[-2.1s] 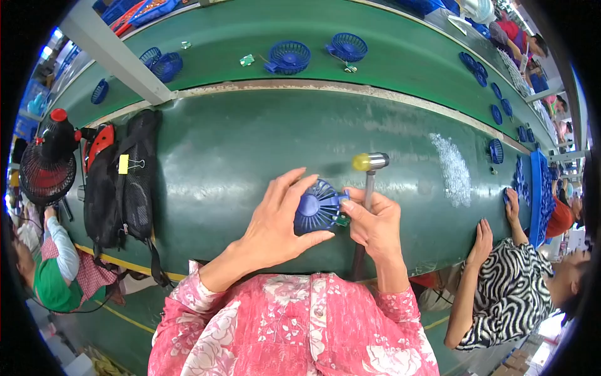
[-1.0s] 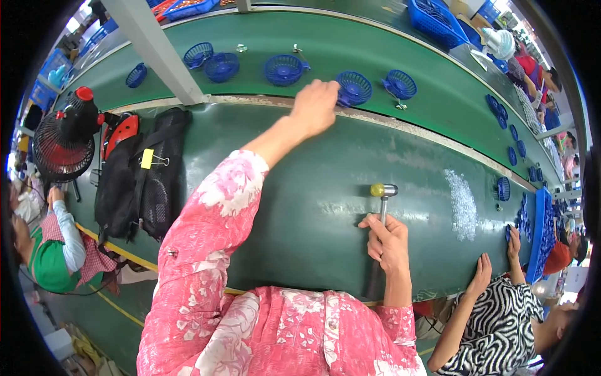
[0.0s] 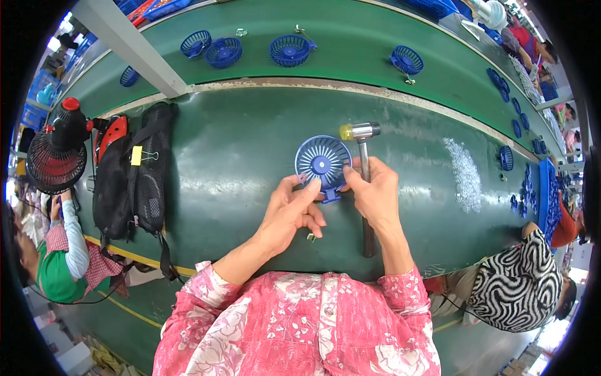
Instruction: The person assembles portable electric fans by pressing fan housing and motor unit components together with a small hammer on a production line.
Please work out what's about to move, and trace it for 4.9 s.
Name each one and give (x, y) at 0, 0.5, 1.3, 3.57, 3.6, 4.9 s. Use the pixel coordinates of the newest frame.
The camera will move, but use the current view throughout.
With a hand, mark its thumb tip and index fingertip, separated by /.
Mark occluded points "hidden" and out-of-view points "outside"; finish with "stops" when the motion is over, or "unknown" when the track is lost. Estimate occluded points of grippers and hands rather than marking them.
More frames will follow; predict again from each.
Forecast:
small mallet with yellow tip: (364, 167) (364, 167) (363, 189) (380, 204) (390, 204) (443, 185)
blue fan housing with wired circuit board: (322, 164) (316, 161) (313, 155) (327, 195) (328, 195) (315, 200)
left hand: (312, 181)/(311, 182) (324, 179)/(335, 179) (319, 180)/(323, 179) (329, 223)/(333, 201) (325, 223)/(330, 201) (276, 187)/(260, 162)
right hand: (347, 169)/(348, 170) (345, 167)/(351, 165) (347, 202)/(349, 189) (381, 208)/(381, 199) (387, 205)/(386, 199) (435, 181)/(436, 182)

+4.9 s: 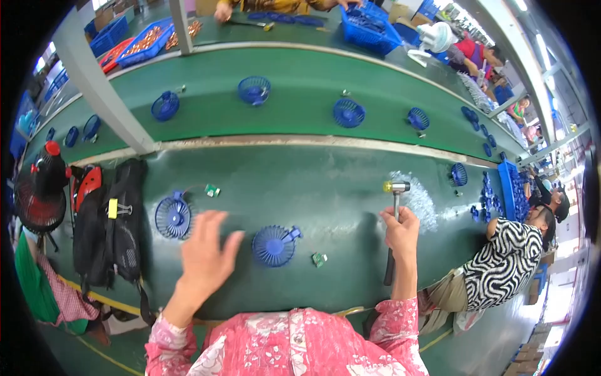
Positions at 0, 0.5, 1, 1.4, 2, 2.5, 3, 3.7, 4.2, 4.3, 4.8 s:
small mallet with yellow tip: (395, 214) (342, 230) (333, 232) (334, 234) (350, 221) (373, 253) (347, 226) (345, 219) stops
blue fan housing with wired circuit board: (273, 245) (290, 249) (299, 252) (295, 249) (287, 209) (258, 110) stops
blue fan housing with wired circuit board: (165, 106) (165, 106) (165, 106) (165, 106) (165, 106) (208, 99) (250, 179) (310, 226) (300, 220) stops
left hand: (238, 237)/(222, 215) (296, 265)/(285, 225) (304, 270)/(299, 227) (302, 267)/(295, 225) (291, 211)/(283, 186) (207, 125)/(209, 110) (271, 177)/(251, 187) (290, 250)/(298, 234) (301, 259)/(299, 245) (300, 257)/(297, 243) (297, 241)/(294, 229)
right hand: (387, 213)/(388, 213) (334, 225)/(326, 232) (326, 226)/(316, 235) (322, 236)/(314, 234) (334, 218)/(332, 218) (358, 234)/(348, 248) (336, 220)/(338, 229) (345, 223)/(344, 209) (316, 255)/(322, 258) (307, 260)/(314, 261) (309, 257)/(311, 249)

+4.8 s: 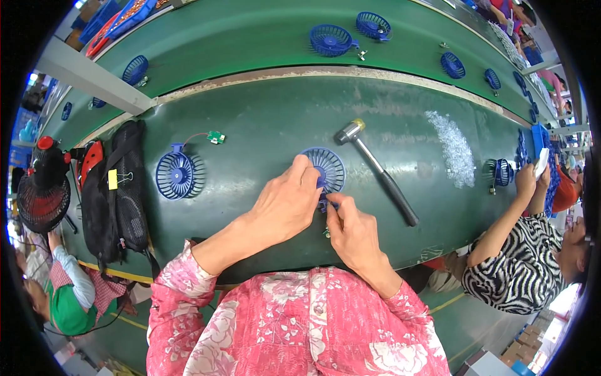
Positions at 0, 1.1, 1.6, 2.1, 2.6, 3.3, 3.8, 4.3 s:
blue fan housing with wired circuit board: (319, 173) (320, 177) (324, 177) (327, 176) (329, 177) (328, 189) (324, 191) (309, 224)
left hand: (318, 192)/(313, 177) (321, 199)/(323, 178) (320, 200)/(324, 181) (325, 215)/(331, 193) (326, 212)/(329, 192) (321, 217)/(322, 196) (322, 221)/(322, 201) (330, 232)/(326, 215)
right hand: (331, 210)/(333, 201) (334, 213)/(330, 197) (338, 221)/(339, 214) (340, 220)/(341, 217) (341, 221)/(342, 219) (344, 217)/(344, 210) (341, 222)/(336, 210) (337, 225)/(338, 214)

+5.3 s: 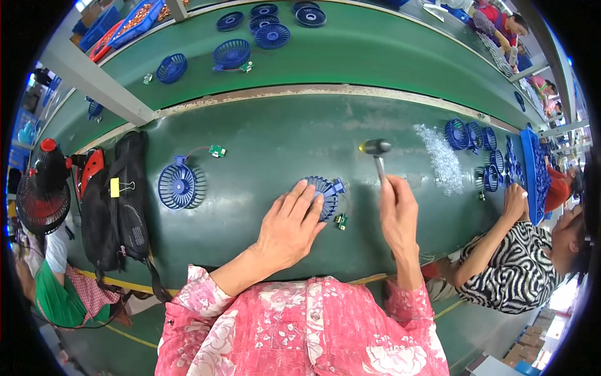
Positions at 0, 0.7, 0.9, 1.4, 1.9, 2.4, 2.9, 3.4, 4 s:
small mallet with yellow tip: (383, 180) (444, 199) (443, 194) (419, 190) (364, 194) (365, 195) (365, 194) (439, 209) (440, 210)
blue fan housing with wired circuit board: (317, 198) (318, 207) (318, 206) (311, 207) (326, 220) (324, 218) (322, 213) (206, 74) (220, 55)
blue fan housing with wired circuit board: (171, 69) (171, 69) (171, 69) (171, 69) (171, 69) (171, 69) (171, 69) (171, 69) (258, 62)
left hand: (319, 225)/(320, 199) (306, 234)/(313, 204) (308, 234)/(307, 203) (317, 225)/(308, 183) (327, 240)/(322, 192) (327, 239)/(321, 191) (328, 235)/(314, 182) (204, 93)/(198, 76) (262, 75)/(259, 72)
right hand: (384, 188)/(385, 181) (437, 193)/(436, 194) (439, 187)/(439, 191) (408, 190)/(408, 190) (355, 197)/(344, 202) (352, 196)/(341, 201) (345, 202)/(342, 196) (427, 189)/(416, 199) (433, 188)/(415, 198)

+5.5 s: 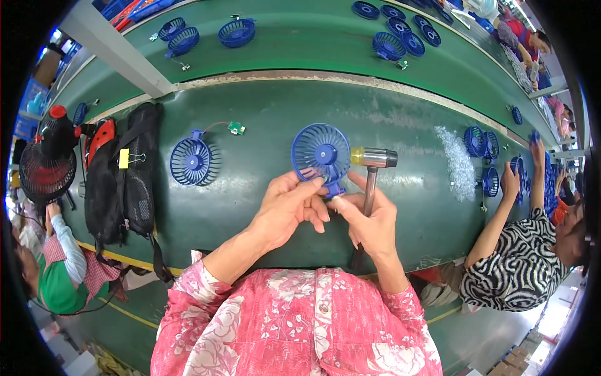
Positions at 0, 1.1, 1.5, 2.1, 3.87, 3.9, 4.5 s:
small mallet with yellow tip: (369, 193) (363, 213) (348, 224) (354, 240) (337, 213) (338, 212) (320, 208)
blue fan housing with wired circuit board: (321, 153) (329, 160) (330, 158) (326, 158) (311, 151) (312, 151) (326, 166)
left hand: (320, 178)/(325, 182) (321, 179)/(319, 185) (316, 189)/(322, 177) (318, 203)/(303, 164) (301, 187)/(284, 150) (300, 188)/(285, 151) (308, 190)/(306, 163)
right hand: (341, 199)/(350, 177) (340, 220)/(336, 213) (338, 228)/(337, 209) (339, 222)/(345, 197) (327, 215)/(329, 204) (328, 215)/(331, 204) (323, 205)/(322, 190)

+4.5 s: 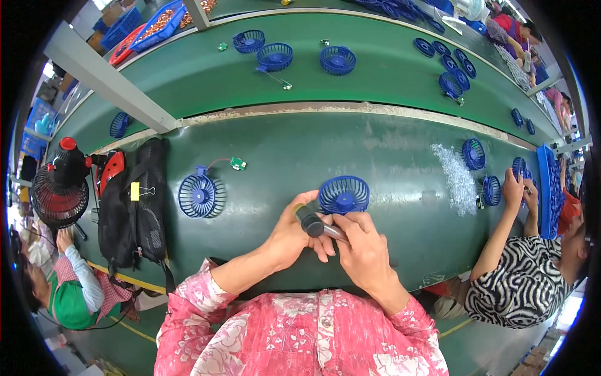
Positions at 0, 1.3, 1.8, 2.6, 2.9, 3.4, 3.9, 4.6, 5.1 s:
small mallet with yellow tip: (338, 235) (369, 204) (406, 214) (459, 212) (456, 211) (401, 210) (386, 213) (384, 216) (431, 219)
blue fan housing with wired circuit board: (344, 197) (332, 228) (338, 221) (323, 223) (326, 222) (332, 231) (346, 239) (345, 230) (315, 99)
blue fan housing with wired circuit board: (249, 41) (249, 92) (239, 152) stops
left hand: (326, 219)/(321, 193) (248, 107)/(249, 107) (334, 248)/(340, 223) (306, 244)/(315, 223) (331, 245)/(324, 211) (337, 250)/(333, 207) (351, 258)/(351, 213) (353, 250)/(343, 202) (305, 120)/(295, 90)
right hand: (340, 232)/(340, 218) (354, 206)/(361, 214) (399, 221)/(400, 204) (452, 207)/(452, 210) (451, 208)/(452, 212) (389, 215)/(380, 214) (375, 215)/(363, 220) (367, 221)/(365, 211) (414, 209)/(413, 203)

